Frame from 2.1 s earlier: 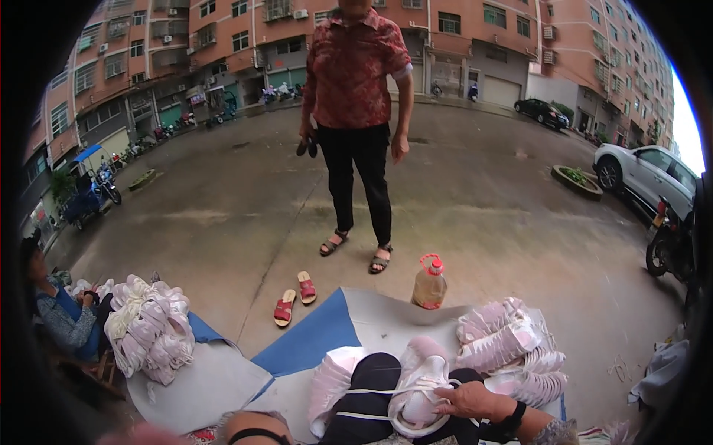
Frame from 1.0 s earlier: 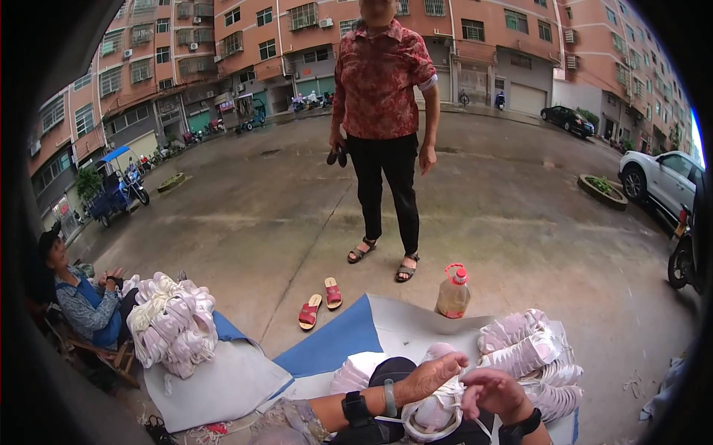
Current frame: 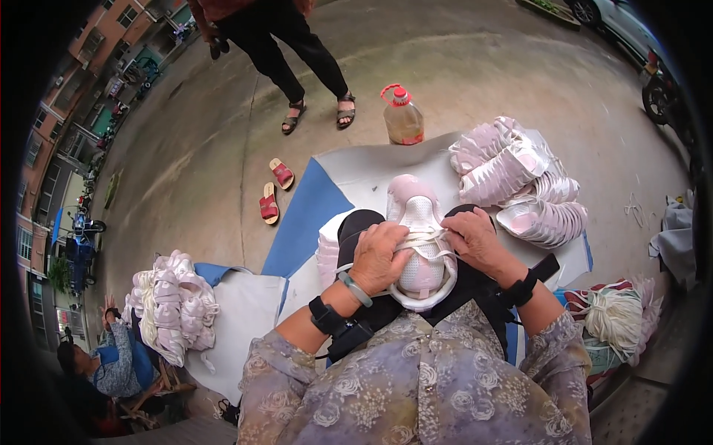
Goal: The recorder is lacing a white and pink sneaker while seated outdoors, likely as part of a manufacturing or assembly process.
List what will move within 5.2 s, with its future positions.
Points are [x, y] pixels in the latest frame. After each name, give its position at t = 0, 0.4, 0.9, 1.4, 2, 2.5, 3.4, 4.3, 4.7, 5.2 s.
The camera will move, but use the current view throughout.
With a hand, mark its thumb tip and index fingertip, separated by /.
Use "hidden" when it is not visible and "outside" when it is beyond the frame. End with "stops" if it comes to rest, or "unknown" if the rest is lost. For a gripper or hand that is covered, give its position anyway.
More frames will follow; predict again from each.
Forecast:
white shoelace: [423, 238] [422, 235] [427, 234] [422, 243] [409, 246] [407, 239] [423, 245] [410, 244] [405, 245] [418, 244]
left hand: [408, 252]/[405, 233] [412, 249]/[403, 230] [413, 245]/[402, 231] [372, 250]/[373, 252] [277, 282]/[280, 286] [282, 284]/[284, 286] [385, 262]/[392, 239] [377, 258]/[387, 233] [369, 249]/[376, 224] [376, 256]/[381, 232]
right hand: [453, 238]/[446, 225] [454, 239]/[451, 236] [455, 233]/[453, 230] [460, 224]/[455, 233] [447, 233]/[441, 237] [443, 261]/[448, 235] unknown

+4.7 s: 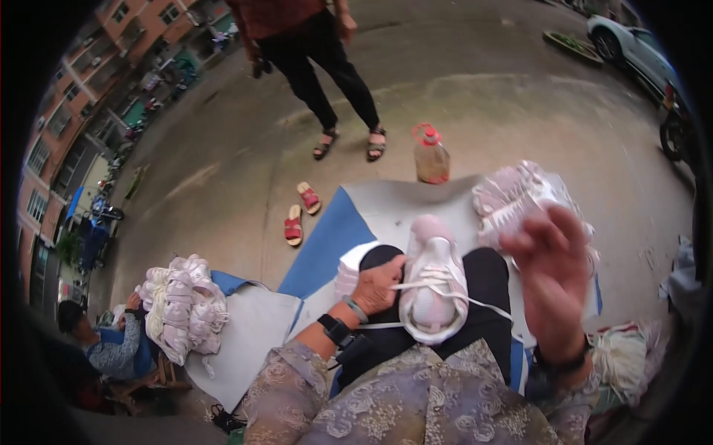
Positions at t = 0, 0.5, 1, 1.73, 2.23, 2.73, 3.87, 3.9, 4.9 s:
white shoelace: [433, 283] [436, 286] [433, 283] [444, 284] [435, 280] [440, 280] [439, 281] [442, 279] [449, 280]
left hand: [396, 282]/[407, 259] [403, 289]/[411, 267] [405, 286]/[412, 268] [413, 289]/[418, 268] [414, 281]/[418, 261] [413, 285]/[416, 264] [415, 295]/[423, 277] [418, 294]/[427, 275] [419, 295]/[428, 273]
right hand: [535, 284]/[551, 207] [496, 233]/[495, 232] [546, 243]/[547, 242] [546, 242]/[547, 244] [558, 233]/[558, 232] [511, 282]/[509, 280] [510, 299]/[508, 302] [516, 302]/[514, 305] [517, 281]/[516, 282]

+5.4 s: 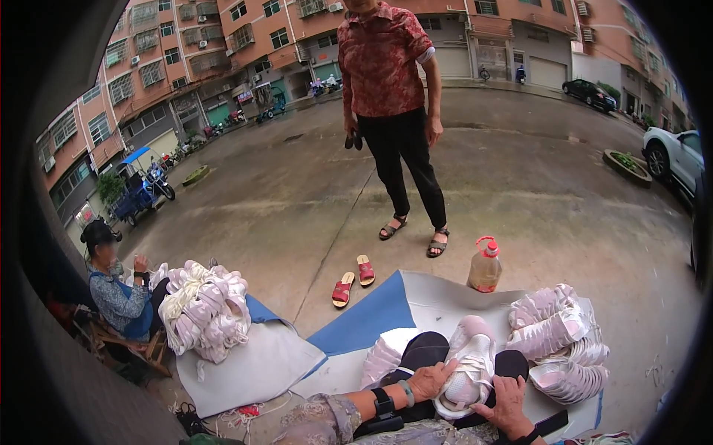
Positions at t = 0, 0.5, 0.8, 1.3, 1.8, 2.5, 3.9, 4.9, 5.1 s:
left hand: [445, 377]/[456, 360] [444, 380]/[455, 360] [446, 377]/[457, 358] [445, 374]/[456, 360] [450, 376]/[463, 361] [452, 371]/[462, 357] [437, 371]/[451, 356] [442, 368]/[441, 363] [440, 370]/[436, 365]
right hand: [472, 410]/[494, 381] [477, 404]/[493, 378] [478, 402]/[494, 376] [477, 404]/[493, 379] [478, 403]/[495, 376] [474, 406]/[494, 377] [474, 404]/[494, 377] [507, 375]/[516, 359] [539, 378]/[556, 352]

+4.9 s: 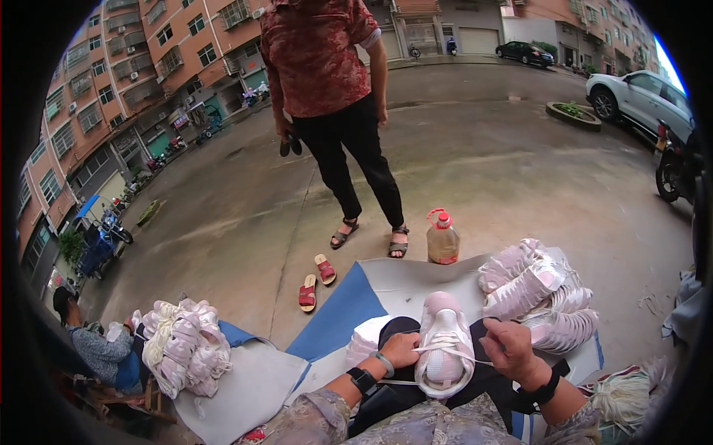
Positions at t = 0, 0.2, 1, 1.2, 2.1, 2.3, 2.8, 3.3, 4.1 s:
white shoelace: [444, 345] [443, 347] [444, 345] [439, 342] [444, 345] [430, 343] [440, 341] [446, 344] [441, 348]
left hand: [419, 350]/[417, 345] [418, 352]/[413, 348] [416, 358]/[424, 342] [414, 356]/[422, 339] [410, 356]/[418, 342] [409, 358]/[416, 346] [414, 357]/[422, 342] [419, 358]/[420, 352] [406, 362]/[409, 360]
right hand: [482, 346]/[486, 328] [508, 347]/[518, 319] [444, 386]/[436, 360] [459, 363]/[448, 336] [580, 338]/[559, 311] [464, 352]/[446, 330] [441, 353]/[437, 352] [439, 370]/[430, 367] [469, 371]/[479, 347]

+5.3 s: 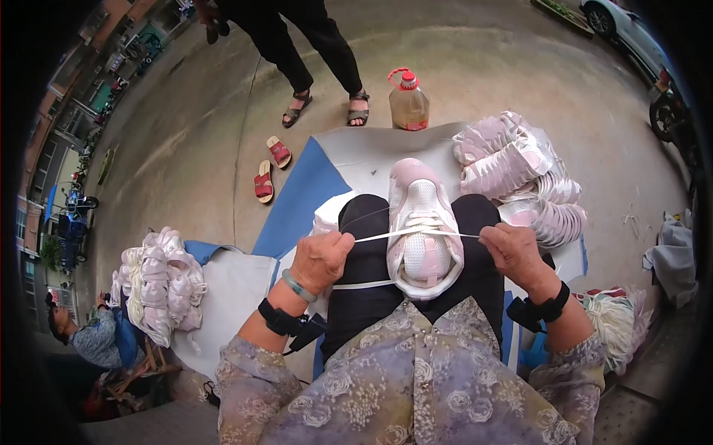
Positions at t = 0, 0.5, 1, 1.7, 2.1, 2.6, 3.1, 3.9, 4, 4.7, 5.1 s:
left hand: [344, 244]/[345, 245] [323, 254]/[328, 251] [233, 269]/[235, 268] [215, 266]/[214, 267] [182, 263]/[184, 262] [322, 277]/[321, 290] [384, 234]/[385, 238] stops
right hand: [483, 243]/[486, 239] [492, 245]/[493, 245] [575, 250]/[577, 253] [629, 224]/[628, 220] [623, 222]/[623, 218] [519, 248]/[518, 253] [456, 211]/[454, 210] [449, 227]/[447, 223] [450, 227]/[448, 223] [448, 234]/[451, 230] [445, 243]/[449, 234]

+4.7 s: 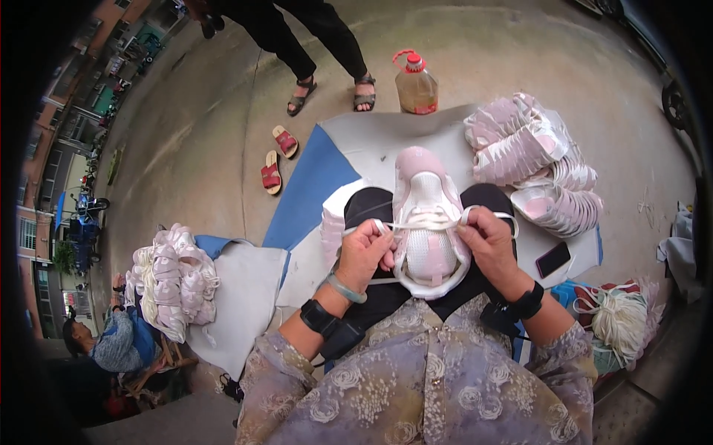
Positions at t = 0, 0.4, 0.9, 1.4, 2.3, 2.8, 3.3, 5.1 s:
white shoelace: [428, 220] [426, 219] [424, 217] [427, 205] [432, 206] [421, 208] [400, 209] [414, 206]
left hand: [390, 233]/[391, 238] [394, 230]/[394, 234] [398, 226]/[398, 230] [403, 215]/[396, 220] [400, 192]/[393, 194] [392, 209]/[393, 207] [400, 223]/[391, 220] [413, 213]/[405, 216]
right hand: [459, 229]/[462, 225] [455, 240]/[460, 231] [461, 251]/[458, 222] [460, 228]/[458, 215] [487, 200]/[485, 192] [446, 203]/[442, 189] [410, 209]/[410, 204] [430, 233]/[425, 218]

